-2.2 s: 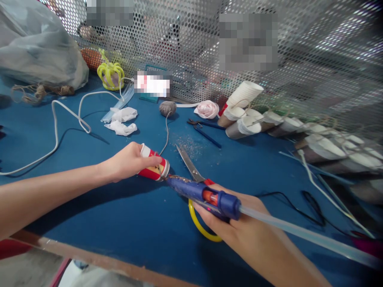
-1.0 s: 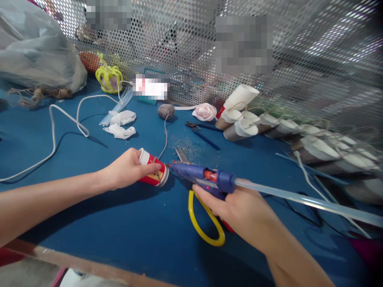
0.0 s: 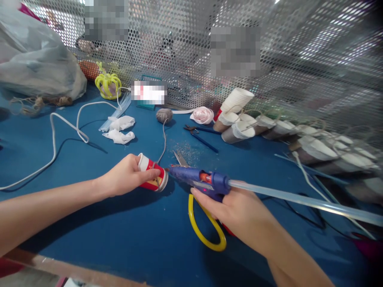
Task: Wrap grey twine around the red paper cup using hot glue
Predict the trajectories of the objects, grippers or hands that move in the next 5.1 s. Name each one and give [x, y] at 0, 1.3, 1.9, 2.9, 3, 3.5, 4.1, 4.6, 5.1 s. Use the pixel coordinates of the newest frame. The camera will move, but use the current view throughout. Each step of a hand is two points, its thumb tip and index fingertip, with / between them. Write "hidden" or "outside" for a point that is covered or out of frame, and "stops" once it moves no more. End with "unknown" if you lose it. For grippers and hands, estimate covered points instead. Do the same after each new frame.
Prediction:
red paper cup: [153, 174] [154, 174] [156, 170] [156, 181] [156, 183] [158, 183] [157, 183] [157, 182] [155, 180]
blue hot glue gun: [202, 181] [209, 176] [204, 150] hidden hidden hidden [214, 159] stops
grey twine strand: [165, 145] [165, 145] [160, 142] [189, 152] [188, 153] [181, 154] [174, 154] [170, 158] [167, 158]
left hand: [162, 172]/[155, 181] [163, 172]/[158, 181] [163, 178]/[164, 182] [166, 180]/[163, 184] [167, 183]/[164, 186] [163, 192]/[162, 200] [161, 194]/[153, 202] [159, 195]/[145, 205] [159, 189]/[146, 199]
right hand: [196, 184]/[192, 190] [199, 182]/[200, 185] [205, 152]/[210, 159] [186, 140]/[184, 150] [185, 140]/[183, 151] [177, 146]/[179, 157] [170, 152]/[173, 163] [166, 158]/[168, 169] [161, 160]/[165, 170]

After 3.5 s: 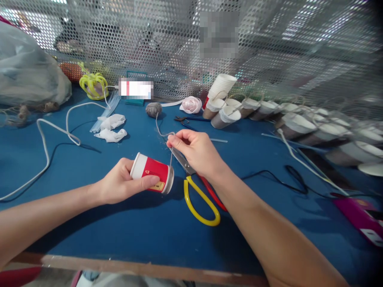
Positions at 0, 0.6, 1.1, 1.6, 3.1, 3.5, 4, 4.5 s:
red paper cup: [152, 173] [151, 173] [150, 172] [149, 170] [148, 170] [148, 169] [146, 159] [147, 172]
grey twine strand: [171, 143] [165, 145] [162, 148] [159, 150] [158, 151] [157, 150] [151, 134] [155, 140]
left hand: [157, 180]/[157, 187] [155, 182]/[149, 191] [153, 183]/[141, 194] [153, 178]/[142, 189] [155, 171]/[155, 175] [156, 169]/[156, 174] [156, 162]/[156, 164] [154, 151]/[158, 164]
right hand: [166, 136]/[169, 146] [161, 143]/[165, 154] [158, 149]/[161, 159] [153, 152]/[159, 161] [149, 154]/[161, 164] [150, 150]/[159, 161] [163, 162]/[167, 168] [164, 183]/[172, 190]

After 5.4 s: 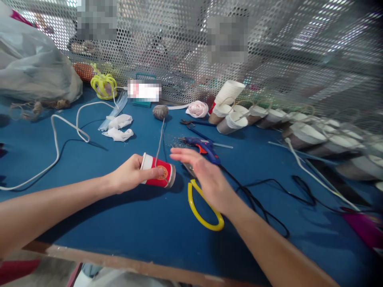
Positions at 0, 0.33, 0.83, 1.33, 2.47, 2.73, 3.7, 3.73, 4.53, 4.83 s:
red paper cup: [157, 172] [154, 169] [152, 168] stops
blue hot glue gun: [204, 147] [204, 147] [221, 141] [213, 175] [209, 183] [210, 185] [210, 186] stops
left hand: [167, 171]/[162, 180] [165, 167]/[160, 174] [161, 166]/[155, 174] [162, 163]/[155, 169] stops
right hand: [196, 156]/[174, 155] [208, 151]/[212, 153] [207, 150]/[209, 155] [200, 186]/[205, 192] [199, 191]/[198, 190] [199, 194]/[201, 198] [200, 196]/[201, 197] [200, 196]/[200, 197] [197, 199]/[199, 201] [198, 197]/[197, 194]

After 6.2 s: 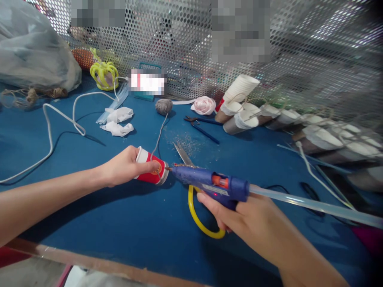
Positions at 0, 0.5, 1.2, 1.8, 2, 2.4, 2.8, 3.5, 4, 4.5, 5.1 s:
blue hot glue gun: [214, 183] [212, 180] [208, 177] [211, 179] [213, 179] [212, 178] [205, 172] [208, 175] [215, 186] [213, 197] [212, 178]
left hand: [162, 167]/[151, 177] [162, 165]/[151, 177] [162, 170]/[150, 180] [162, 170]/[152, 181] [163, 170]/[156, 182] [163, 171]/[157, 183] [162, 173]/[156, 185] [162, 173]/[154, 184] [162, 170]/[151, 181] [163, 166]/[151, 177] [163, 171]/[156, 183]
right hand: [202, 195]/[214, 215] [200, 192]/[218, 216] [198, 189]/[225, 219] [201, 191]/[220, 216] [201, 191]/[227, 222] [201, 192]/[230, 225] [194, 184]/[223, 214] [196, 187]/[224, 214] [201, 199]/[210, 213] [203, 210]/[200, 207] [199, 190]/[227, 222]

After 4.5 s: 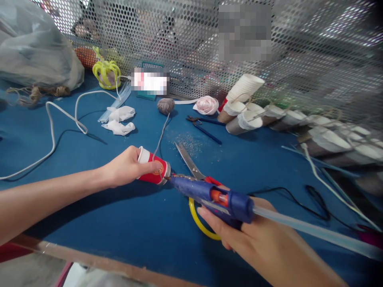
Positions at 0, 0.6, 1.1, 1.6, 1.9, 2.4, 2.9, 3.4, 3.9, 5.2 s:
blue hot glue gun: [214, 198] [214, 178] [208, 170] [218, 187] [220, 186] [223, 138] [217, 143] stops
grey twine strand: [160, 138] [161, 139] [162, 137] [162, 139] [161, 138] [163, 133] [164, 136] [186, 142] [183, 141] [172, 146]
left hand: [164, 166]/[152, 176] [164, 171]/[156, 183] [164, 172]/[162, 185] [165, 170]/[158, 180] [165, 167]/[157, 178] [163, 166]/[159, 175] [164, 175]/[154, 184] [166, 166]/[159, 171] [168, 178]/[156, 186] [160, 187]/[144, 194]
right hand: [204, 211]/[201, 207] [200, 190]/[228, 224] [194, 181]/[217, 208] [204, 201]/[232, 231] [205, 199]/[216, 214] [216, 141]/[212, 145] [170, 143]/[169, 154] [183, 130]/[184, 140] [178, 136]/[180, 146] [167, 150]/[170, 159]

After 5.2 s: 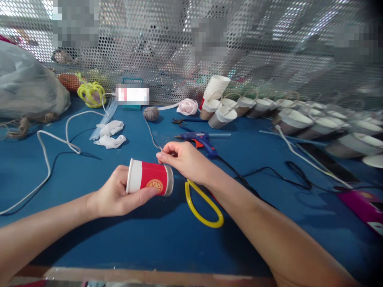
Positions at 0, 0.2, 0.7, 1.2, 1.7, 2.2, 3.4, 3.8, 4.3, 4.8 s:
red paper cup: [150, 178] [149, 178] [148, 174] [149, 165] [147, 171] [152, 181] [145, 172] stops
blue hot glue gun: [201, 140] [201, 140] [201, 140] [201, 140] [201, 140] [201, 140] [201, 158] [207, 180] [204, 186] [205, 184]
grey twine strand: [161, 151] [161, 152] [159, 154] [144, 135] [146, 142] [141, 147] [141, 144] stops
left hand: [155, 189]/[143, 199] [155, 189]/[143, 199] [153, 180]/[148, 191] [157, 175]/[157, 175] [155, 168]/[157, 169] [160, 183]/[160, 190] [154, 168]/[145, 183] [153, 164]/[148, 177] stops
right hand: [157, 155]/[161, 162] [156, 156]/[161, 163] [155, 155]/[162, 162] [161, 171]/[173, 171] [164, 175]/[171, 180] [167, 171]/[145, 169] [190, 171]/[186, 170] [193, 192]/[205, 203] [194, 197]/[195, 197] [196, 194]/[199, 198]

